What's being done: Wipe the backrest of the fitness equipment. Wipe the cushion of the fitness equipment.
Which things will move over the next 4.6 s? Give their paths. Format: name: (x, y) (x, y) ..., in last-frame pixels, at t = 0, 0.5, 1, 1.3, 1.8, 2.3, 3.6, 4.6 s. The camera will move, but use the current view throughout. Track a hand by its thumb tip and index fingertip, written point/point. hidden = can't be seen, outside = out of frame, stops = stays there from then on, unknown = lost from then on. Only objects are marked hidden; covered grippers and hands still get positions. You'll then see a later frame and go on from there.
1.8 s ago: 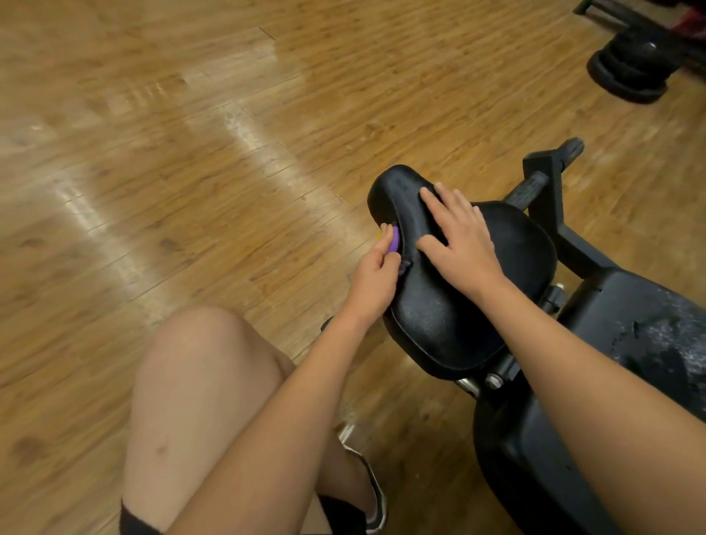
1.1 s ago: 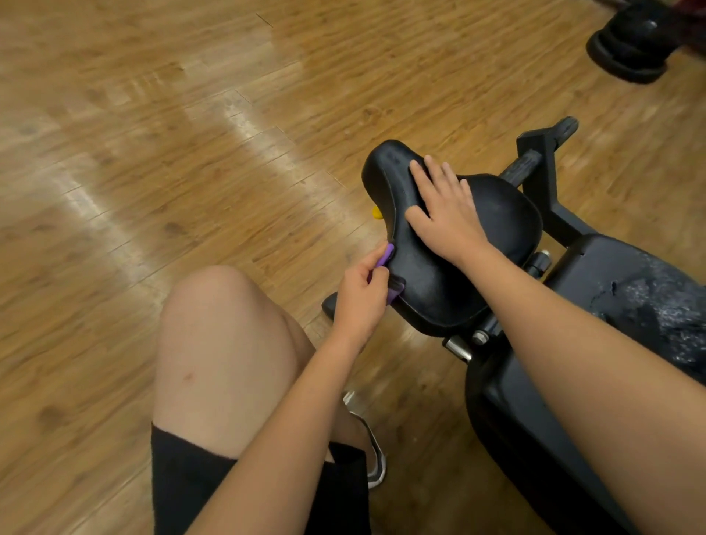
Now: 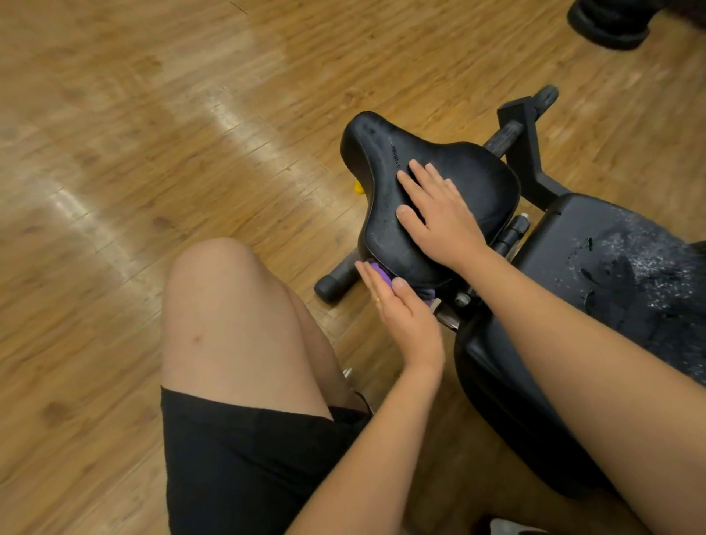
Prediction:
purple cleaning cloth: (383, 276) (387, 285) (360, 228) (364, 229) (471, 209) (630, 209) (585, 215) (564, 243)
left hand: (393, 278)/(360, 260) (395, 286)/(364, 269) (352, 234)/(361, 220) (359, 235)/(369, 217) (463, 213)/(473, 183) (624, 205)/(644, 191) (573, 217)/(585, 214) (556, 255)/(569, 242)
right hand: (402, 205)/(403, 171) (402, 208)/(403, 176) (402, 206)/(404, 173) (401, 213)/(400, 180) (567, 265)/(563, 235) (657, 326)/(677, 295) stops

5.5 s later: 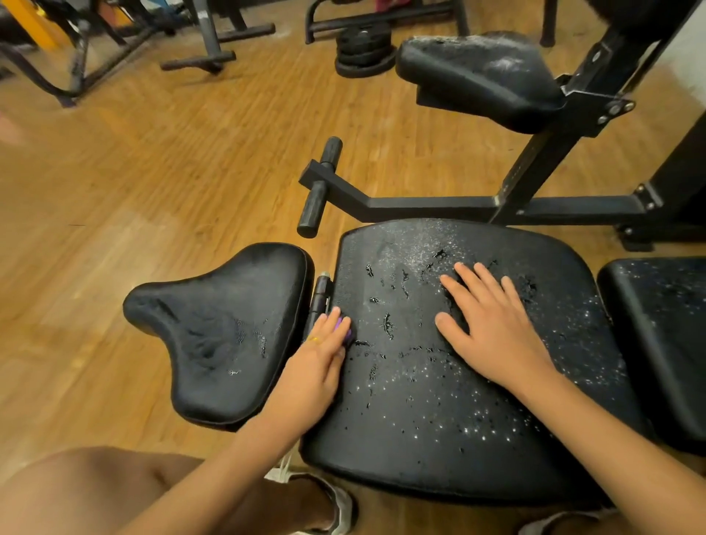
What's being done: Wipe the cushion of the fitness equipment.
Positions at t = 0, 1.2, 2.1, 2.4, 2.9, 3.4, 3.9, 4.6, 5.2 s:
purple cleaning cloth: (344, 329) (355, 238) (361, 239) (365, 263) (348, 400) (326, 462) (300, 455) (307, 456) (362, 480)
left hand: (343, 343)/(349, 311) (355, 257)/(357, 247) (354, 252)/(356, 249) (358, 275)/(361, 258) (347, 421)/(354, 378) (314, 397)/(321, 358) (267, 346)/(266, 323) (278, 335)/(272, 310) (279, 338)/(273, 313)
right hand: (442, 308)/(444, 270) (445, 309)/(448, 272) (441, 309)/(445, 272) (445, 309)/(450, 272) (443, 308)/(446, 273) (368, 462)/(351, 422) (320, 469)/(324, 416) (327, 474)/(329, 429) (374, 504)/(372, 439)

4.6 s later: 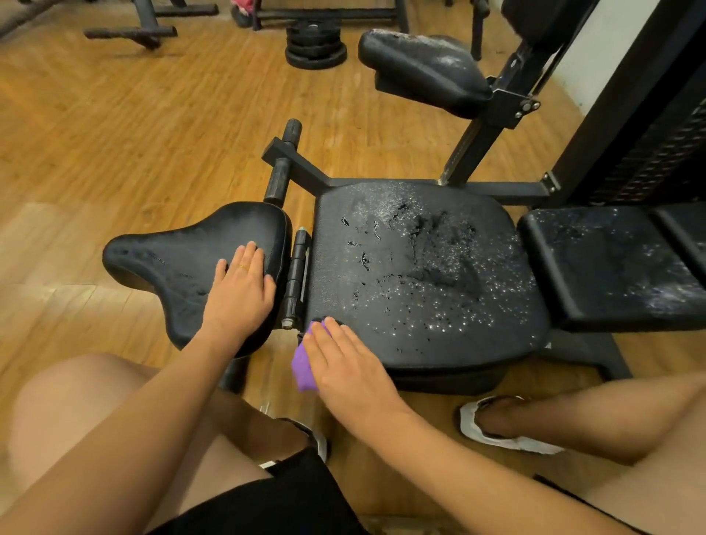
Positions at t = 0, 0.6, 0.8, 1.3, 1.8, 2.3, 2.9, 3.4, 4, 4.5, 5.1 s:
purple cleaning cloth: (304, 364) (354, 369) (347, 374) (468, 357) (402, 364) (493, 357) (415, 358) (374, 364) (441, 353) (521, 339) (523, 281)
left hand: (267, 275)/(259, 255) (269, 277)/(260, 257) (267, 277)/(258, 258) (270, 277)/(261, 259) (268, 278)/(259, 258) (273, 279)/(263, 258) (269, 277)/(260, 258) (270, 279)/(259, 259) (299, 278)/(283, 260) (343, 289)/(331, 262) (349, 286)/(332, 255)
right hand: (324, 372)/(320, 345) (367, 381)/(359, 342) (336, 410)/(355, 340) (473, 368)/(466, 335) (406, 378)/(399, 346) (493, 365)/(497, 337) (422, 372)/(416, 339) (377, 372)/(374, 342) (448, 370)/(435, 336) (519, 351)/(516, 320) (528, 295)/(517, 265)

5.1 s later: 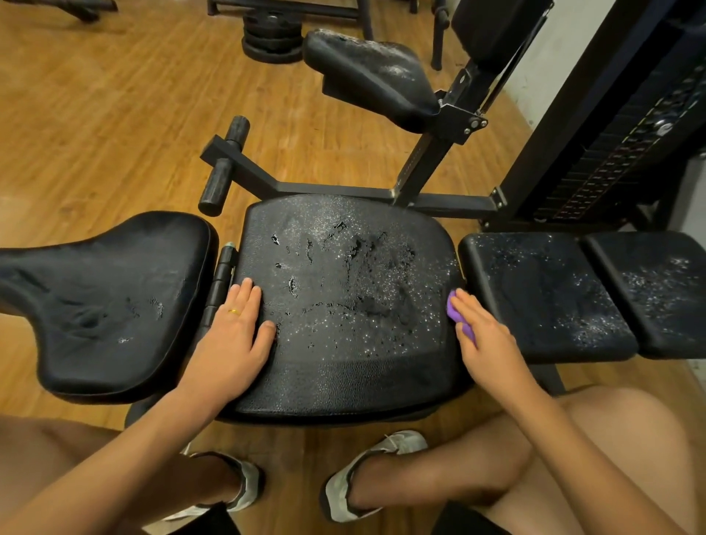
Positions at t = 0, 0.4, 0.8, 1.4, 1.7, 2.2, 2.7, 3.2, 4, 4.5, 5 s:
purple cleaning cloth: (457, 312) (448, 289) (450, 294) (428, 225) (432, 253) (446, 289) (448, 313) (449, 323) (444, 324) (422, 226) (365, 210)
right hand: (461, 327)/(452, 294) (452, 301)/(446, 272) (456, 305)/(449, 273) (432, 233)/(428, 219) (440, 266)/(434, 240) (448, 301)/(445, 273) (451, 323)/(443, 295) (452, 333)/(444, 304) (450, 342)/(440, 309) (424, 234)/(417, 214) (367, 215)/(352, 199)

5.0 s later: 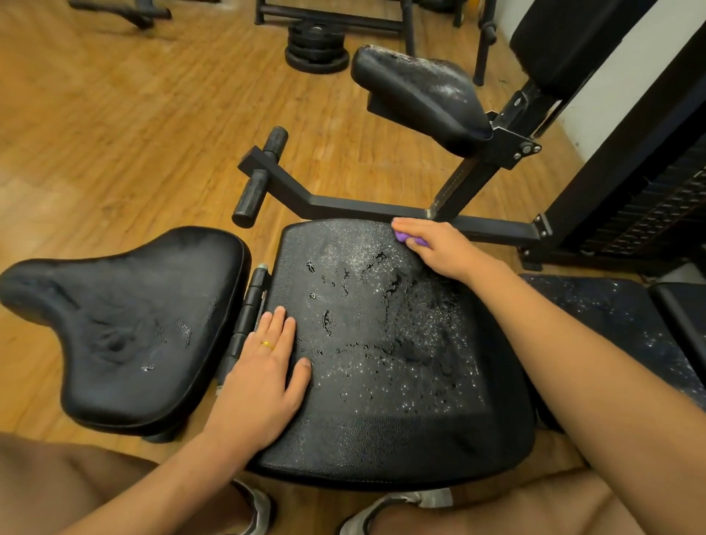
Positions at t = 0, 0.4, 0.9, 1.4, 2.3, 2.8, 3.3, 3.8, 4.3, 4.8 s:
purple cleaning cloth: (408, 238) (453, 248) (374, 229) (349, 227) (452, 245) (454, 246) (340, 225) (349, 224) (314, 230) (487, 296)
right hand: (410, 244)/(395, 225) (454, 255)/(436, 236) (382, 236)/(357, 219) (352, 232)/(329, 221) (452, 251)/(434, 238) (453, 253)/(434, 235) (344, 229)/(323, 219) (350, 230)/(327, 219) (319, 234)/(297, 221) (485, 305)/(477, 271)

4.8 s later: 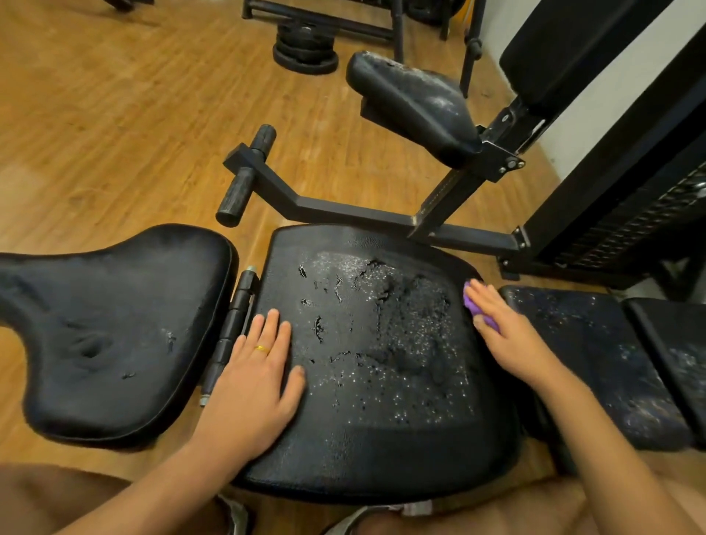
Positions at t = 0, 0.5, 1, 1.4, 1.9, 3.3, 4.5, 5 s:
purple cleaning cloth: (475, 307) (459, 288) (461, 308) (463, 397) (455, 349) (459, 392) (448, 322) (461, 387)
right hand: (473, 316)/(467, 282) (458, 295)/(457, 265) (464, 316)/(462, 286) (467, 413)/(456, 374) (461, 358)/(456, 323) (463, 407)/(453, 369) (456, 333)/(451, 301) (463, 397)/(454, 360)

